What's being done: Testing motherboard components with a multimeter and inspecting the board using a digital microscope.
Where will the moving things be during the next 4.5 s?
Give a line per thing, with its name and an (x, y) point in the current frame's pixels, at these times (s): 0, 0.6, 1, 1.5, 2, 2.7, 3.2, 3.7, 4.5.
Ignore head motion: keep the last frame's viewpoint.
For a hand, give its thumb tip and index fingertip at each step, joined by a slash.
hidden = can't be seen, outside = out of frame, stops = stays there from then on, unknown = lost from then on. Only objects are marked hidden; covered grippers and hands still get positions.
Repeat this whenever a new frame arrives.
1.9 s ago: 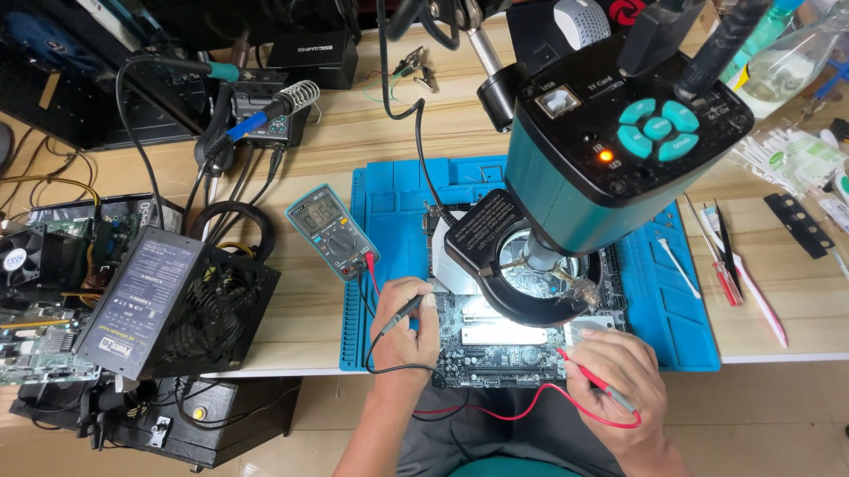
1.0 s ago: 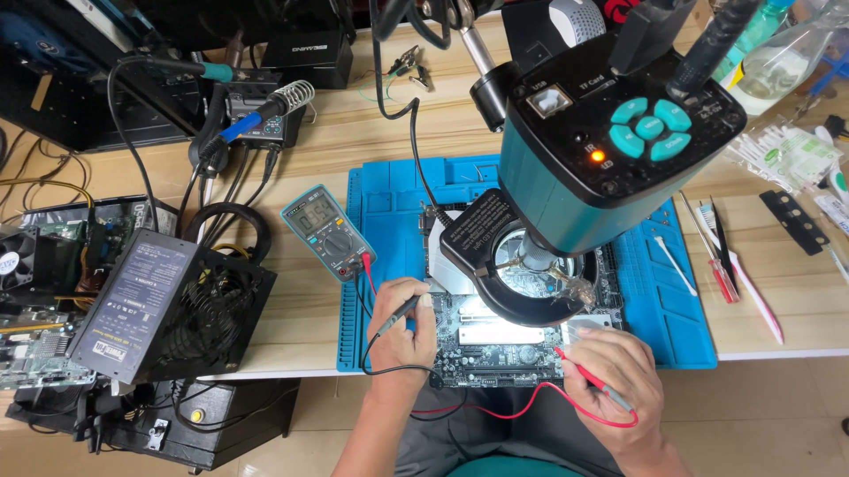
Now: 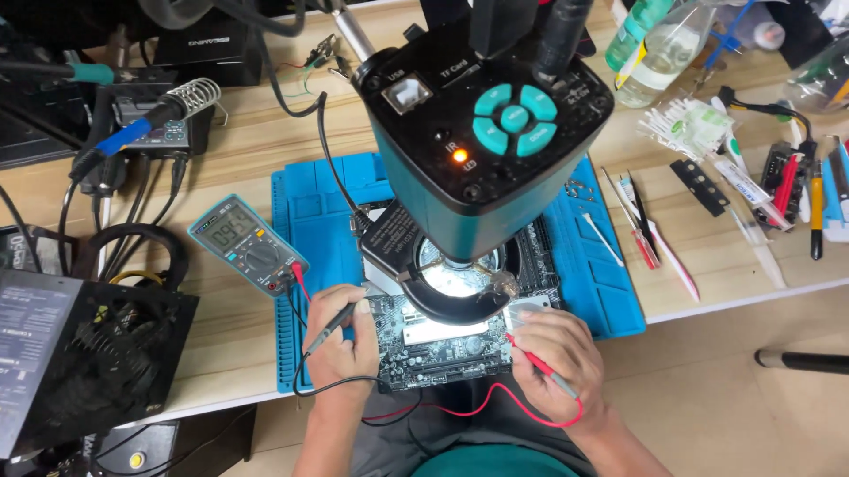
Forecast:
black multimeter probe: (333, 325) (332, 327) (329, 328) (318, 332) (317, 331) (317, 331) (307, 337) (297, 343) (326, 326)

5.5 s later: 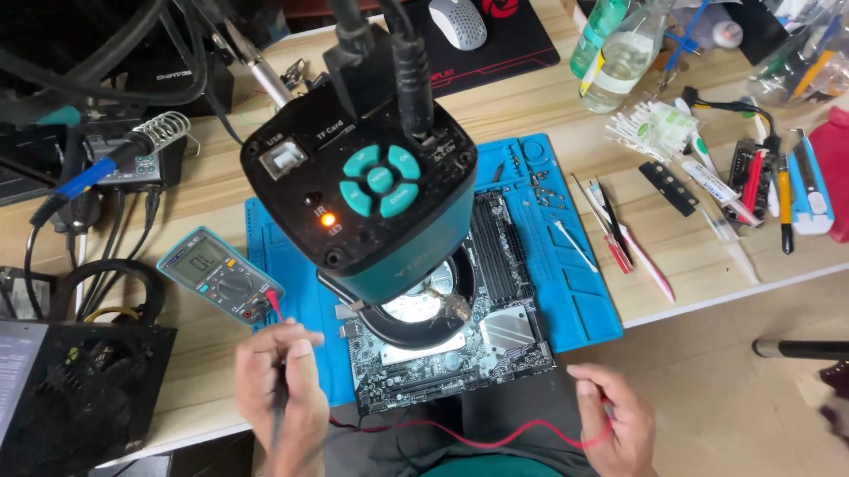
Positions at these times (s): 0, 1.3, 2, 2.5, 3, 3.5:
black multimeter probe: (280, 400) (256, 400) (272, 381) (272, 381) hidden hidden
red multimeter probe: (608, 408) (585, 382) (578, 381) (580, 373) (575, 372) (572, 378)
teal and black digital microscope: (371, 219) (371, 219) (371, 219) (371, 219) (371, 219) (334, 208)
left hand: (297, 344)/(301, 336) (281, 396)/(268, 341) (278, 376)/(263, 355) (382, 314)/(331, 274) (341, 335)/(284, 250) (439, 275)/(328, 178)
right hand: (587, 383)/(573, 372) (554, 357)/(539, 385) (546, 361)/(532, 393) (548, 356)/(539, 390) (542, 357)/(535, 385) (539, 360)/(539, 392)

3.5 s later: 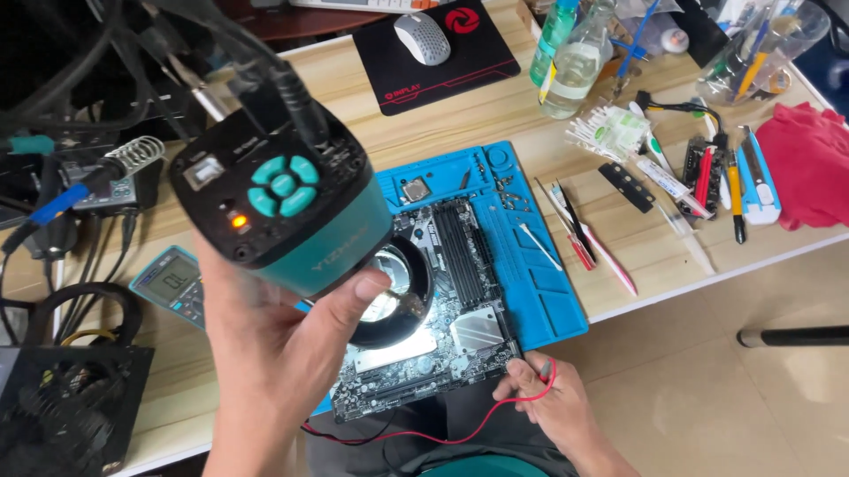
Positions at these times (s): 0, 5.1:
right hand: (510, 358)/(513, 389) (510, 388)/(523, 397)

